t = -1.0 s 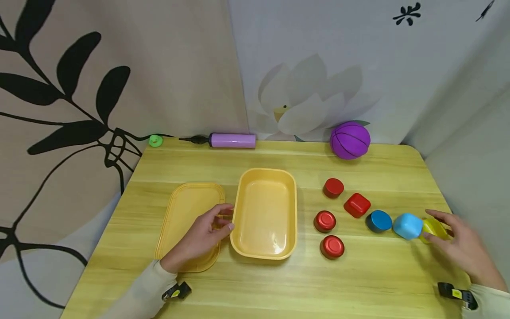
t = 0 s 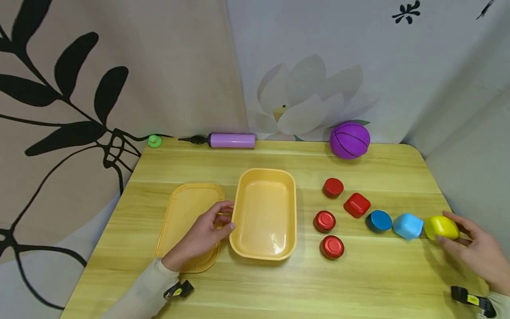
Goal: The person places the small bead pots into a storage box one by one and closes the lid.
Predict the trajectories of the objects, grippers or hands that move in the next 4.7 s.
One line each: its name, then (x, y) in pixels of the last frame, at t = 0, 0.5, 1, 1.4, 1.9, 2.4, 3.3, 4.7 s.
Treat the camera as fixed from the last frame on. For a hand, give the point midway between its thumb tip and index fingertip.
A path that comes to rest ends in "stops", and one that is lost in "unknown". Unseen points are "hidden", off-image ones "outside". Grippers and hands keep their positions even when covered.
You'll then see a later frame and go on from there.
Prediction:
yellow square bead pot: (441, 229) (427, 213) (392, 201) (370, 193) (336, 190) (306, 187) (263, 208) (247, 238)
right hand: (436, 221) (421, 207) (384, 199) (362, 190) (331, 191) (306, 192) (260, 215) (242, 239)

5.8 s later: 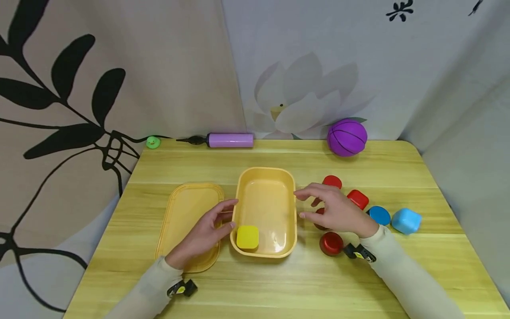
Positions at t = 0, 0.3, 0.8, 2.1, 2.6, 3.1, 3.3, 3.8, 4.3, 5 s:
light blue square bead pot: (406, 222) (406, 222) (406, 222) (406, 221) (406, 212) (395, 201) (385, 195) (353, 186) (319, 185) (282, 216)
right hand: (293, 205) (318, 200) (375, 195) (401, 221) (400, 211) (385, 198) (374, 193) (343, 186) (310, 186) (275, 218)

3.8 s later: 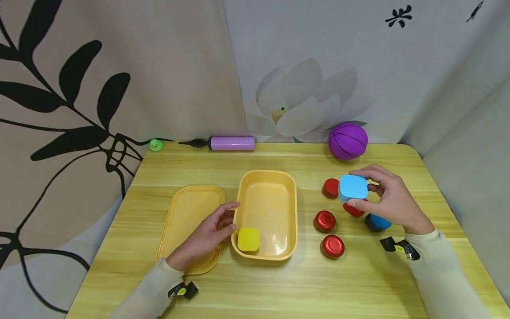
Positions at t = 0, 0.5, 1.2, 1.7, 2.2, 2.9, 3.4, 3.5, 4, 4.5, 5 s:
light blue square bead pot: (353, 189) (319, 187) (282, 218) (273, 238) (271, 242) stops
right hand: (343, 188) (310, 189) (276, 220) (267, 241) (266, 245) (281, 215) (319, 200) (328, 197) (353, 195) (348, 202) (350, 199)

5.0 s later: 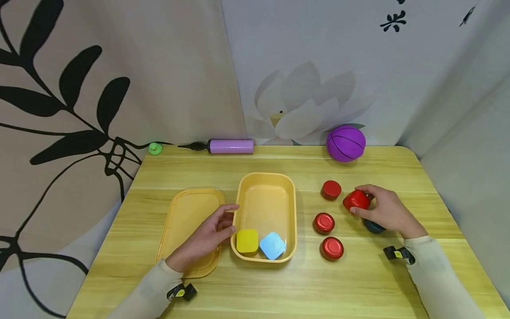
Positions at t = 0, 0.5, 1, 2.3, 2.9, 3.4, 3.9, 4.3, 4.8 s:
red square bead pot: (356, 201) (356, 196) (335, 192) (261, 205) (251, 214) (250, 219) stops
right hand: (348, 200) (345, 192) (327, 192) (255, 205) (245, 215) (246, 218) (250, 213) (267, 204) (302, 200)

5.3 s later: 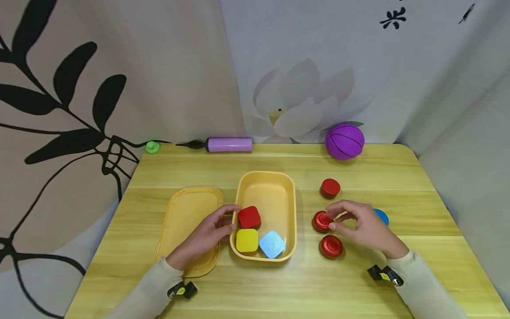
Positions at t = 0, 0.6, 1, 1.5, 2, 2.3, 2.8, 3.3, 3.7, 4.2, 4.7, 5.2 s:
red round bead pot: (331, 247) (331, 246) (331, 247) (334, 238) (323, 216) (310, 206) (290, 201) (274, 212) (272, 219) stops
right hand: (323, 218) (323, 244) (322, 248) (328, 239) (319, 217) (305, 208) (281, 201) (266, 213) (265, 221) (265, 223) (268, 215) (293, 205)

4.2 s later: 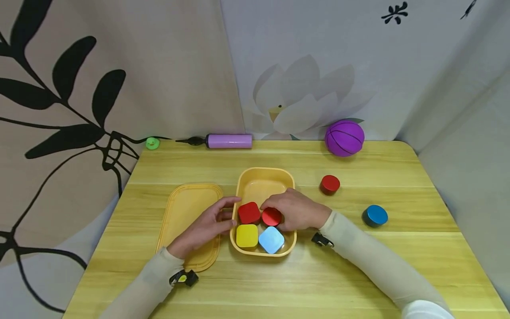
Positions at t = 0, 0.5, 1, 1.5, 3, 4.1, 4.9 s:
red round bead pot: (321, 221) (321, 221) (321, 221) (321, 218) (325, 207) (286, 190) (256, 189)
right hand: (264, 219) (268, 211) (293, 202) (312, 212) (314, 208) (279, 189) (250, 189)

